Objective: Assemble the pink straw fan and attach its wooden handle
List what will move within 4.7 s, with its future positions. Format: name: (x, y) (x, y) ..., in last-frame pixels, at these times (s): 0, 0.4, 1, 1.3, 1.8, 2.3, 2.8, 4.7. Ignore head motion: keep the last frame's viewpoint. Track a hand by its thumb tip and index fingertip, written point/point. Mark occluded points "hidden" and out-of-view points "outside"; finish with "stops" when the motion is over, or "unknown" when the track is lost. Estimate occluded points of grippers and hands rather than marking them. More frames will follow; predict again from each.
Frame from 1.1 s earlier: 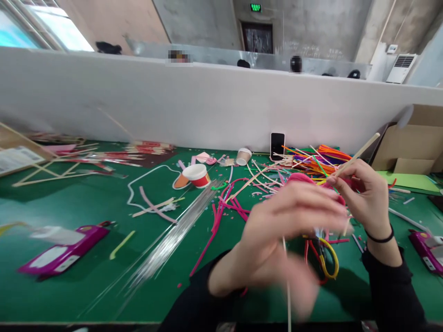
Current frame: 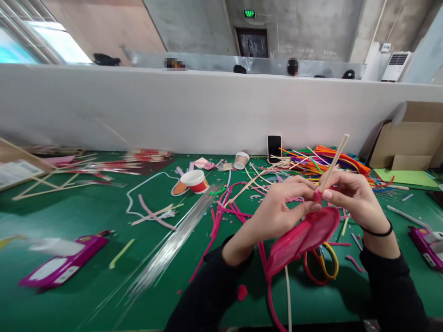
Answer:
pink straw fan with wooden handle: (305, 234) (317, 221) (312, 212) (310, 218) (299, 193) (299, 207) (308, 206) (294, 200)
left hand: (321, 203)/(318, 208) (326, 202)/(319, 186) (316, 197)/(322, 196) (321, 195)/(324, 180) (309, 184)/(312, 177) (305, 183)/(305, 155) (237, 152)/(306, 172) (267, 150)/(243, 122)
right hand: (319, 194)/(319, 196) (314, 186)/(316, 190) (313, 192)/(313, 196) (312, 189)/(315, 193) (303, 177)/(309, 187) (305, 174)/(301, 174) (321, 168)/(317, 165) (362, 146)/(354, 152)

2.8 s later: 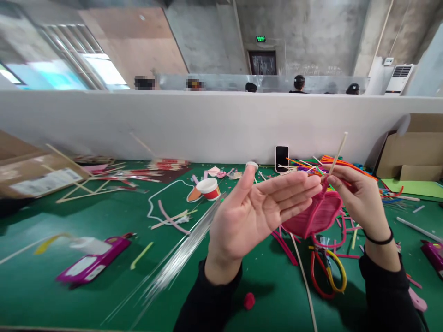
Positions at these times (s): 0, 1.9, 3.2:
pink straw fan with wooden handle: (315, 213) (302, 207) (297, 161)
left hand: (256, 163)/(313, 180) (277, 160)/(257, 136) (265, 163)/(265, 146)
right hand: (327, 177)/(323, 174) (365, 157)/(358, 162) (368, 155)/(363, 160)

